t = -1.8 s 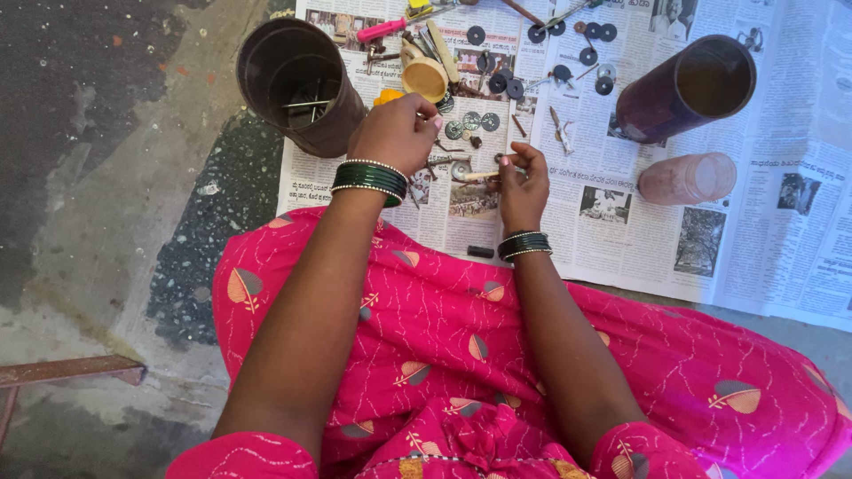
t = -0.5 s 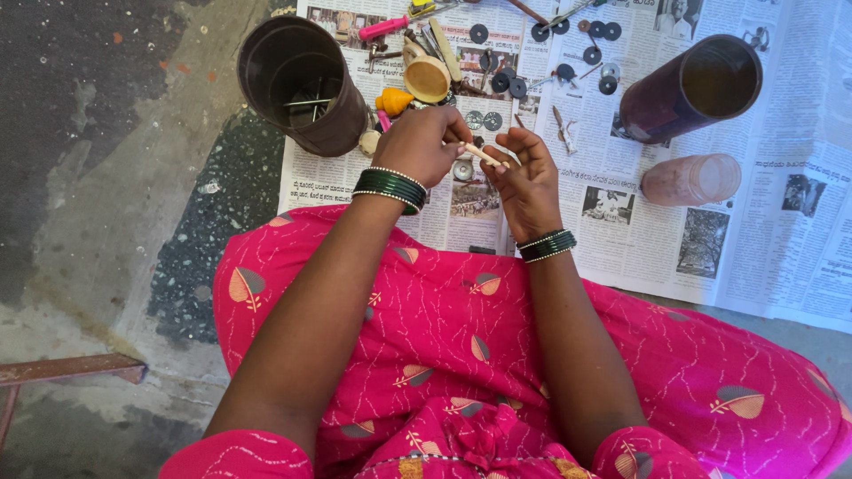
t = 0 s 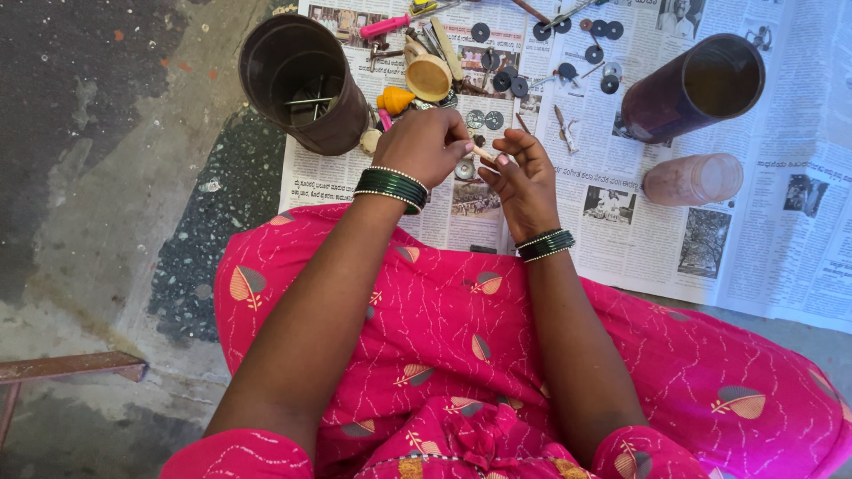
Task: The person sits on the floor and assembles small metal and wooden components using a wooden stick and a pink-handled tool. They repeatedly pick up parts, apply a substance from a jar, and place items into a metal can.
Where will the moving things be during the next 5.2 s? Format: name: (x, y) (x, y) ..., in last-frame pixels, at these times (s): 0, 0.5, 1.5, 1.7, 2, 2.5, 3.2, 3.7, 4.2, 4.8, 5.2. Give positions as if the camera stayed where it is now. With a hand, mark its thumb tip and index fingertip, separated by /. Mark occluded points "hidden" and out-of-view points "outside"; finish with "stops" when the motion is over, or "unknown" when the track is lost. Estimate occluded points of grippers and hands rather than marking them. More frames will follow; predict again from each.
pale wooden stick: (483, 154) (484, 158) (484, 154) (486, 159) (488, 158) (495, 149) (503, 148) (505, 151) (503, 151) (490, 155) (488, 160)
left hand: (470, 146)/(462, 142) (475, 155)/(465, 153) (468, 148)/(462, 141) (470, 154)/(464, 147) (473, 157)/(464, 149) (468, 149)/(461, 147) (476, 152)/(476, 147) (480, 156)/(474, 149) (477, 158)/(472, 151) (454, 162)/(466, 154) (464, 170)/(466, 162)
right hand: (501, 158)/(508, 135) (500, 159)/(501, 139) (498, 167)/(501, 136) (494, 169)/(496, 139) (496, 165)/(493, 142) (511, 156)/(517, 134) (518, 151)/(523, 128) (517, 152)/(519, 122) (516, 151)/(521, 118) (514, 155)/(514, 129) (501, 160)/(507, 135)

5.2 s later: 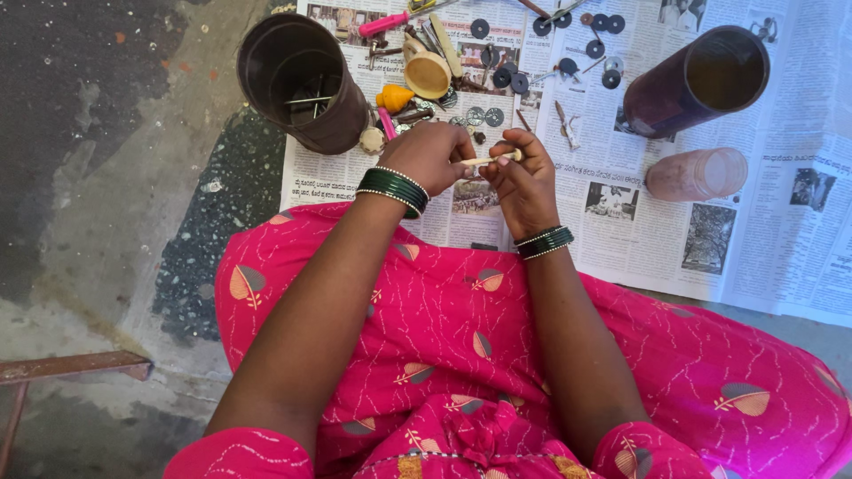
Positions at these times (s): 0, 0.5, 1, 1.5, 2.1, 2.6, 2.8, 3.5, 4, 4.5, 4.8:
pale wooden stick: (487, 160) (484, 164) (466, 145) (447, 123) (454, 130) (473, 141) (491, 159) (596, 192) (604, 189) (589, 181) (583, 182)
slim metal tool with brown tip: (564, 124) (564, 124) (564, 124) (557, 136) (552, 145) stops
left hand: (463, 170)/(466, 162) (459, 171)/(465, 167) (465, 136)/(453, 133) (461, 128)/(453, 125) (457, 128)/(454, 124) (468, 131)/(464, 125) (481, 151)/(483, 144) (429, 120)/(421, 107) (439, 112)/(428, 104) (434, 91)/(428, 86) (438, 95)/(432, 91)
right hand: (501, 159)/(507, 134) (501, 148)/(501, 134) (553, 165)/(568, 141) (551, 171)/(559, 152) (562, 170)/(569, 156) (518, 160)/(552, 119) (488, 170)/(495, 151) (587, 203)/(601, 202) (601, 199)/(609, 191) (603, 195)/(602, 182) (605, 195)/(603, 180)

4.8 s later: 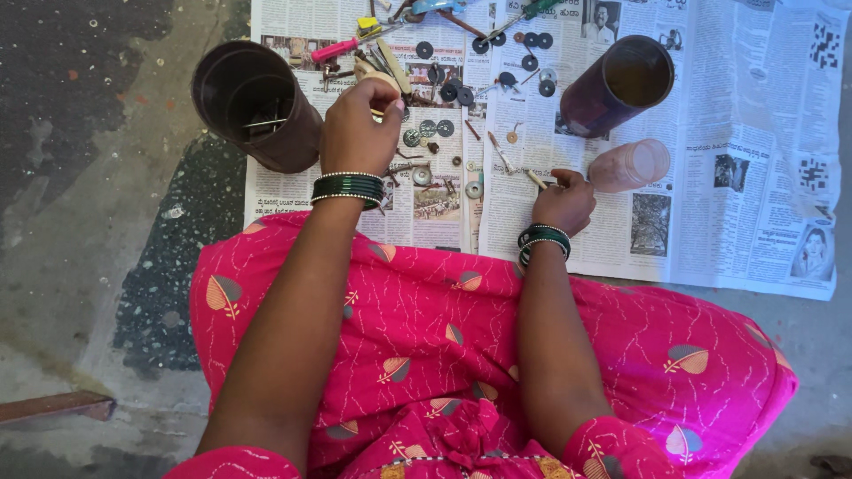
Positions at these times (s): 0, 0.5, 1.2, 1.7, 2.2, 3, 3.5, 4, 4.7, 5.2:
pale wooden stick: (537, 180) (521, 190) stops
slim metal tool with brown tip: (499, 150) (499, 150) (499, 150) (499, 150) (495, 152) (535, 166) (534, 164) (534, 164) hidden hidden
left hand: (397, 104)/(391, 100) (401, 107)/(396, 103) (406, 111)/(400, 111) (409, 114)/(401, 113) (409, 114)/(401, 114) (409, 114)/(401, 115) (409, 115)/(402, 115) (410, 116)/(402, 115) (373, 81)/(369, 79) (379, 84)/(374, 83)
right hand: (557, 191)/(554, 178) (547, 178)/(547, 167) (541, 174)/(541, 164) (528, 171)/(531, 159) (500, 177)/(508, 164) (550, 187)/(553, 173) (548, 176)/(555, 165) (550, 175)/(555, 164) (522, 167)/(523, 155) (533, 167)/(534, 157)

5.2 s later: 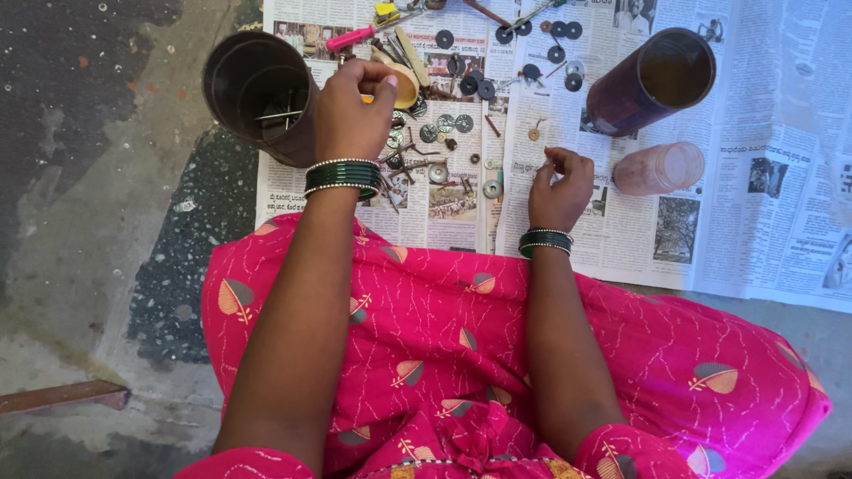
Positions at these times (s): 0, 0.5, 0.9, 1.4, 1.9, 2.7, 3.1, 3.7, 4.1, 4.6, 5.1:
rusty nail: hidden hidden hidden hidden hidden hidden hidden hidden hidden (490, 143) (492, 125)
round tan lid: (401, 87) (401, 87) (401, 87) (401, 87) (401, 87) (401, 87) (397, 72) (375, 55) stops
left hand: (391, 77)/(386, 76) (368, 64)/(367, 62) (374, 69)/(371, 66) (413, 82)/(409, 79) (427, 90)/(423, 87) (340, 25)/(342, 14) (346, 28)/(345, 10) (352, 32)/(352, 19) (360, 44)/(364, 33) (484, 144)/(478, 129) (489, 139)/(486, 128)
right hand: (548, 164)/(550, 154) (544, 184)/(558, 166) (543, 169)/(550, 156) (484, 69)/(481, 47) (445, 63)/(445, 5) (486, 148)/(480, 129) (414, 116)/(407, 109) (415, 128)/(409, 115) (419, 123)/(420, 117) (513, 127)/(509, 119) (512, 111)/(505, 100)

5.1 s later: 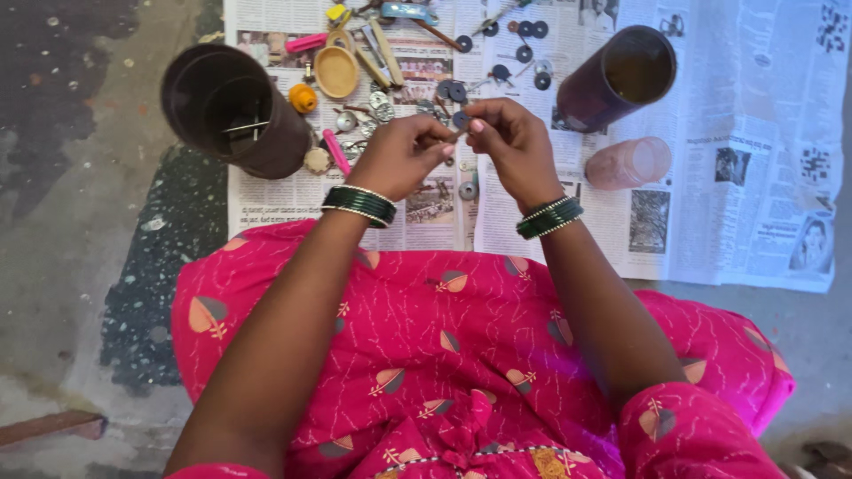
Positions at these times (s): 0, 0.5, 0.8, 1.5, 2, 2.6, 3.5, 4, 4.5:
rusty nail: (455, 137) (454, 125) (453, 127) (456, 127) (455, 128) (457, 129) (457, 132) (530, 99) (677, 145)
left hand: (453, 151)/(450, 140) (435, 128)/(430, 144) (437, 139)/(432, 134) (437, 131)/(427, 135) (437, 128)/(424, 139) (433, 136)/(427, 133) (434, 135)/(429, 135) (430, 127)/(425, 126) (415, 126)/(411, 124)
right hand: (474, 122)/(467, 112) (475, 116)/(471, 117) (468, 127)/(470, 115) (474, 126)/(471, 117) (475, 123)/(470, 120) (469, 138)/(470, 122) (473, 134)/(471, 120) (550, 91)/(552, 81) (690, 134)/(707, 115)

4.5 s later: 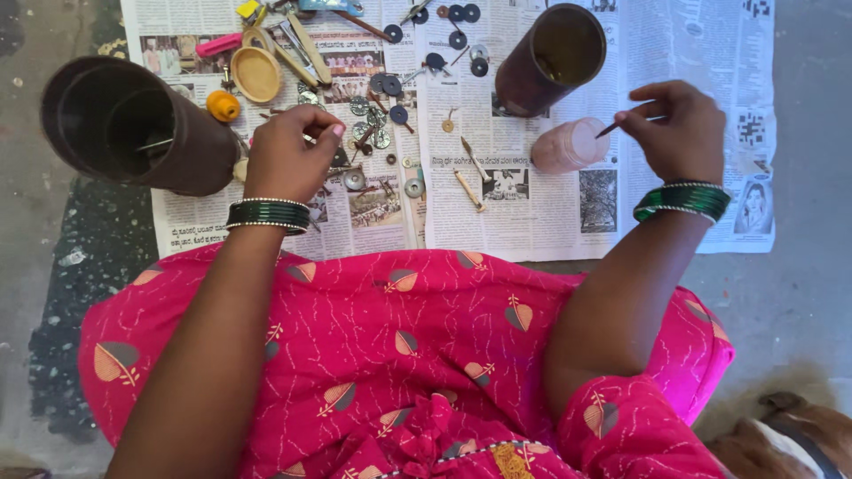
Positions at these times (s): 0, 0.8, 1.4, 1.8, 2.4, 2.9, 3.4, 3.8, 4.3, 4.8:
right hand: (620, 116)/(635, 96) (557, 90)/(565, 68) (471, 118)/(476, 93) (457, 128)/(461, 106) (453, 132)/(458, 112) (449, 134)/(455, 115) (431, 140)/(431, 117) (387, 169)/(358, 140) (388, 167)/(373, 146) (386, 172)/(373, 151)

